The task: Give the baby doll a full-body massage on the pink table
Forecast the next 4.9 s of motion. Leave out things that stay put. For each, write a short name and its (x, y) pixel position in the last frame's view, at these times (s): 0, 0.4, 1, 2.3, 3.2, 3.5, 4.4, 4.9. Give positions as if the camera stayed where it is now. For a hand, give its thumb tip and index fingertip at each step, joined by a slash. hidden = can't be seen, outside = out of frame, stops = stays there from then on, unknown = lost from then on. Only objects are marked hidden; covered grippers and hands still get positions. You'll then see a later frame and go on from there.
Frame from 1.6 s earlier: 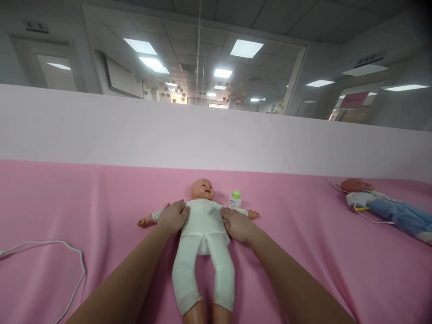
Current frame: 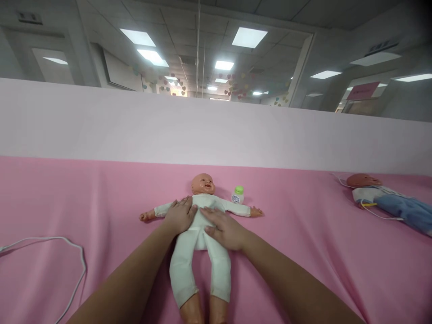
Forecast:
left hand: (195, 206)/(192, 199) (195, 208)/(191, 198) (231, 245)/(239, 237) (195, 207)/(192, 198) (214, 232)/(224, 220) (217, 223)/(220, 210) (194, 205)/(192, 198) (191, 204)/(190, 198)
right hand: (202, 231)/(199, 211) (216, 214)/(221, 204) (225, 227)/(223, 206) (201, 231)/(197, 210) (223, 215)/(221, 202) (221, 215)/(220, 203) (198, 239)/(192, 219) (226, 209)/(227, 209)

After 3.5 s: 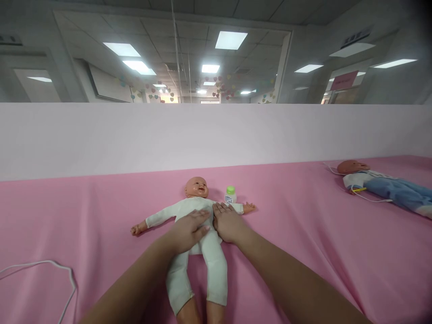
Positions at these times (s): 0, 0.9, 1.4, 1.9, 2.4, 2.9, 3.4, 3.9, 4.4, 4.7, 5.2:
left hand: (209, 227)/(212, 214) (187, 211)/(185, 204) (183, 210)/(183, 205) (144, 227)/(141, 220) (146, 213)/(144, 217) (144, 215)/(144, 214) (146, 218)/(145, 214) (144, 218)/(145, 214) (146, 215)/(145, 215) (143, 218)/(143, 213) (148, 217)/(147, 216)
right hand: (215, 218)/(214, 206) (190, 246)/(184, 226) (219, 212)/(220, 212) (248, 218)/(241, 212) (245, 202)/(242, 201) (242, 201)/(247, 206) (247, 206)/(241, 203) (244, 200)/(242, 206) (245, 206)/(245, 205) (245, 198)/(248, 205) (246, 206)/(245, 202)

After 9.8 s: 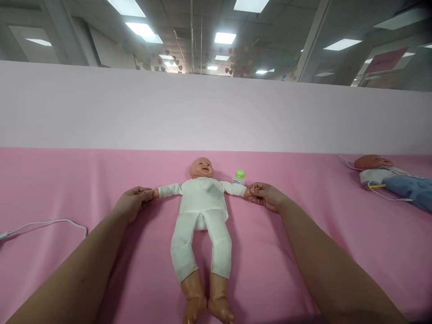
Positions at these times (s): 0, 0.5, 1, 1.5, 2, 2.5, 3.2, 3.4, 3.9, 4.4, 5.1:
left hand: (154, 193)/(152, 193) (153, 194)/(151, 189) (152, 190)/(151, 194) (156, 190)/(154, 188) (169, 191)/(165, 190) (190, 202)/(191, 187) (168, 185)/(168, 184) (164, 184)/(163, 186) (170, 187)/(169, 188) (190, 201)/(197, 191) (164, 187)/(163, 186)
right hand: (250, 191)/(249, 190) (252, 190)/(246, 184) (250, 184)/(251, 189) (251, 182)/(249, 181) (244, 182)/(246, 182) (221, 197)/(216, 186) (243, 178)/(251, 171) (247, 180)/(255, 176) (245, 182)/(254, 173) (219, 202)/(208, 200) (247, 186)/(253, 182)

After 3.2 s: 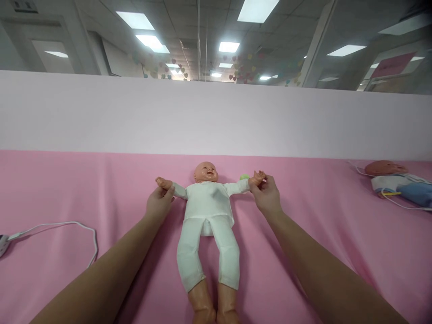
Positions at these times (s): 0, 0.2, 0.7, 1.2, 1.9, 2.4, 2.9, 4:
left hand: (174, 189)/(174, 187) (170, 187)/(169, 190) (176, 191)/(175, 192) (196, 205)/(203, 196) (170, 191)/(169, 190) (172, 191)/(170, 191) (197, 209)/(201, 198) (166, 188)/(167, 190)
right hand: (250, 183)/(257, 176) (254, 185)/(261, 181) (251, 187)/(260, 178) (225, 207)/(214, 205) (253, 191)/(260, 187) (252, 190)/(259, 185) (223, 210)/(218, 211) (253, 193)/(257, 192)

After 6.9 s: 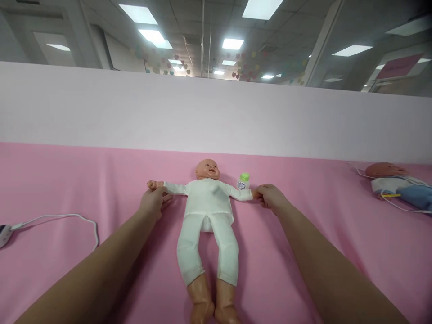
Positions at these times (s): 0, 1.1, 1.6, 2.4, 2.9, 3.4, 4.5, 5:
left hand: (168, 188)/(165, 187) (196, 202)/(200, 199) (172, 186)/(169, 186) (194, 194)/(194, 189) (195, 199)/(198, 194) (164, 187)/(160, 185) (166, 190)/(155, 179) (191, 322)/(199, 266)
right hand: (255, 191)/(259, 191) (222, 206)/(216, 204) (255, 185)/(260, 182) (231, 190)/(232, 182) (222, 201)/(219, 198) (255, 190)/(259, 184) (253, 189)/(254, 187) (251, 187)/(252, 185)

